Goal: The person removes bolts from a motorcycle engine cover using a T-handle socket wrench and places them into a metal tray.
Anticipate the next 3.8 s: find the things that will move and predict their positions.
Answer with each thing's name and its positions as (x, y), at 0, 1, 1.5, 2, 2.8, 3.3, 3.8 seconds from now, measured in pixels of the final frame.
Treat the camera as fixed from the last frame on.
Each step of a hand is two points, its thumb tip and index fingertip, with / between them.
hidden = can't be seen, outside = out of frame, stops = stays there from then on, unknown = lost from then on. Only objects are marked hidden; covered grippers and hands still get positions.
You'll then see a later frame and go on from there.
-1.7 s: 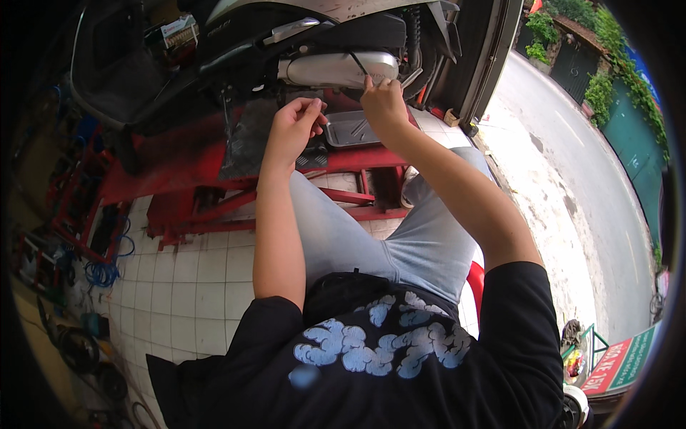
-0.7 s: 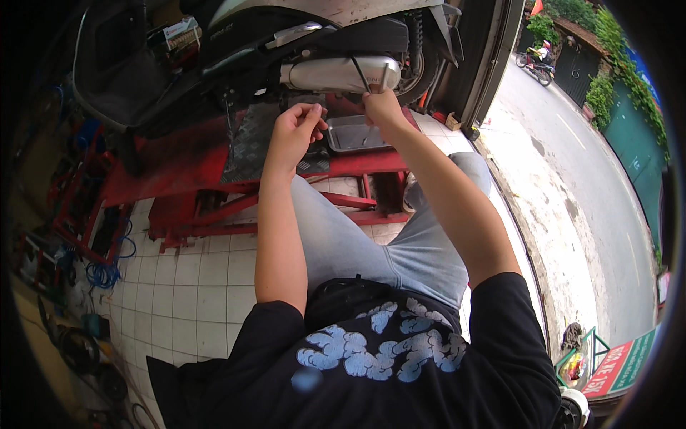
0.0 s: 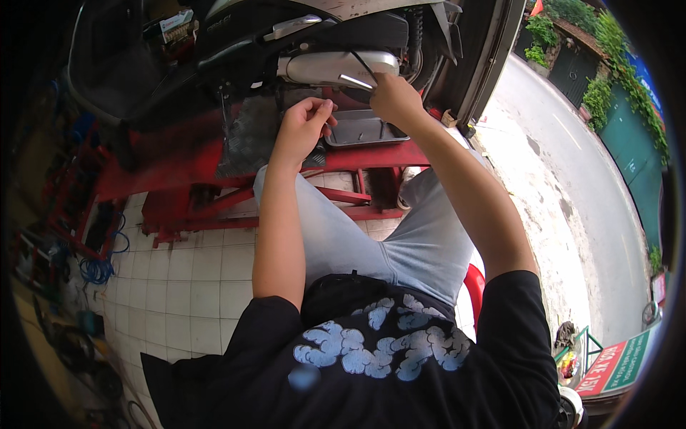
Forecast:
metal T-handle socket wrench: (374, 78) (371, 79) (360, 74) (356, 82) (349, 80) (355, 78) (340, 62)
left hand: (332, 102)/(337, 110) (348, 112)/(352, 122) (375, 107)/(359, 92) (353, 106)/(351, 84) (345, 81)/(354, 87) (352, 93)/(357, 80) (329, 62)/(338, 63)
right hand: (379, 92)/(378, 87) (375, 100)/(377, 89) (363, 81)/(353, 94) (444, 123)/(438, 104) (445, 134)/(434, 110) (447, 157)/(435, 127) (448, 163)/(435, 133)

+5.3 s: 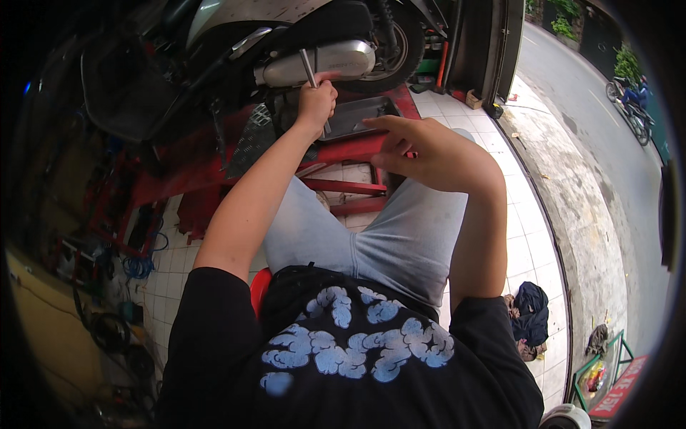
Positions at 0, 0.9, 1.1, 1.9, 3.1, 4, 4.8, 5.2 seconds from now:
metal T-handle socket wrench: (315, 79) (291, 77) (290, 79) (293, 71) (304, 65) (291, 68) (303, 62) (298, 81)
left hand: (327, 81)/(336, 74) (287, 79)/(289, 82) (284, 85)/(285, 89) (292, 81)/(291, 81) (311, 79)/(304, 76) (292, 72)/(293, 76) (306, 64)/(306, 70) (287, 87)/(298, 87)
right hand: (382, 162)/(368, 126) (392, 157)/(382, 121) (394, 153)/(385, 120) (394, 151)/(388, 119) (383, 155)/(378, 123) (386, 152)/(385, 120) (383, 154)/(380, 119) (389, 151)/(387, 118)

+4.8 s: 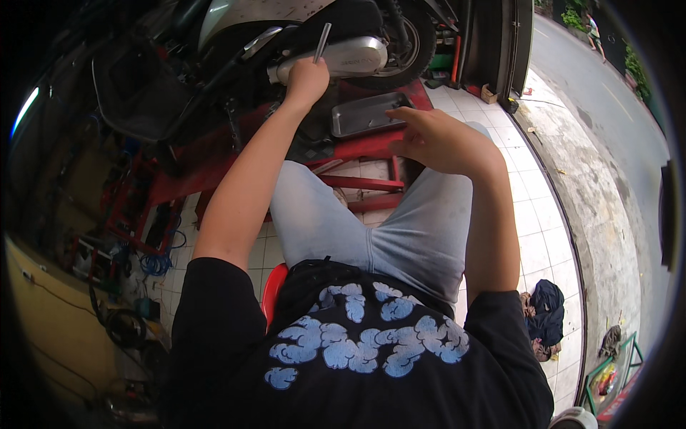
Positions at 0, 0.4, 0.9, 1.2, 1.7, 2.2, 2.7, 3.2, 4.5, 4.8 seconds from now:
metal T-handle socket wrench: (318, 58) (314, 77) (319, 66) (314, 68) (328, 65) (318, 65) (318, 67) (325, 71) (322, 65) (321, 56)
left hand: (322, 60)/(322, 65) (304, 83)/(315, 83) (322, 72)/(318, 71) (308, 66)/(315, 67) (327, 61)/(332, 72) (318, 81)/(318, 70) (316, 76)/(314, 71) (321, 74)/(325, 73) (318, 80)/(323, 67) (325, 61)/(322, 61)

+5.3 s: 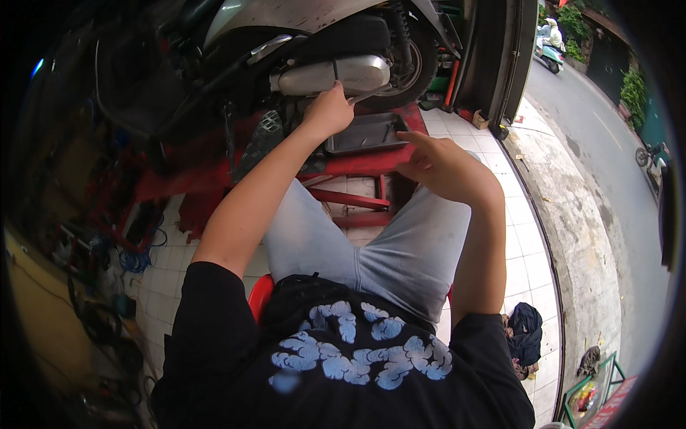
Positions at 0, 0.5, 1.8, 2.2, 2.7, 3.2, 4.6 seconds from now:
metal T-handle socket wrench: (337, 83) (405, 97) (481, 107) (480, 108) (430, 103) (363, 98) (348, 82)
left hand: (345, 97)/(339, 85) (408, 138)/(408, 107) (324, 57)/(317, 60) (323, 57)/(316, 60) (356, 79)/(362, 85) (294, 125)/(303, 124) (306, 123)/(286, 100)
right hand: (403, 169)/(403, 138) (405, 102)/(400, 96) (495, 110)/(473, 94) (496, 111)/(474, 94) (449, 106)/(427, 98) (375, 115)/(367, 99) (357, 98)/(357, 90)

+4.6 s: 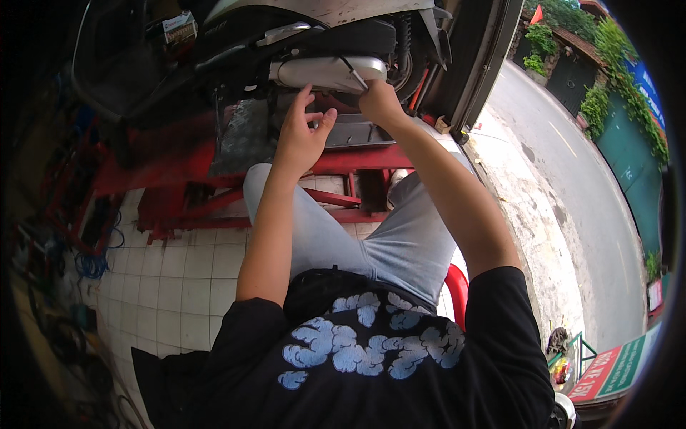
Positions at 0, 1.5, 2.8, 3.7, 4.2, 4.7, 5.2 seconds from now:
left hand: (336, 113)/(311, 87) (285, 98)/(269, 84) (283, 97)/(270, 85) (276, 96)/(265, 85) (278, 96)/(267, 86) (276, 97)/(265, 87) (281, 97)/(271, 87)

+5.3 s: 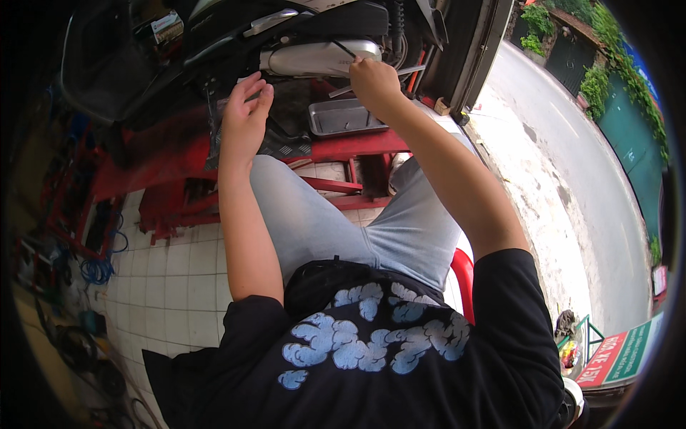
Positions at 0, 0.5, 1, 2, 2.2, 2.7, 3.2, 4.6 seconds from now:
right hand: (359, 79)/(361, 76) (350, 80)/(349, 77) (349, 68)/(345, 68) (347, 82)/(349, 82) (355, 70)/(348, 71) (357, 78)/(354, 79) (345, 89)/(351, 84) (358, 83)/(356, 73)

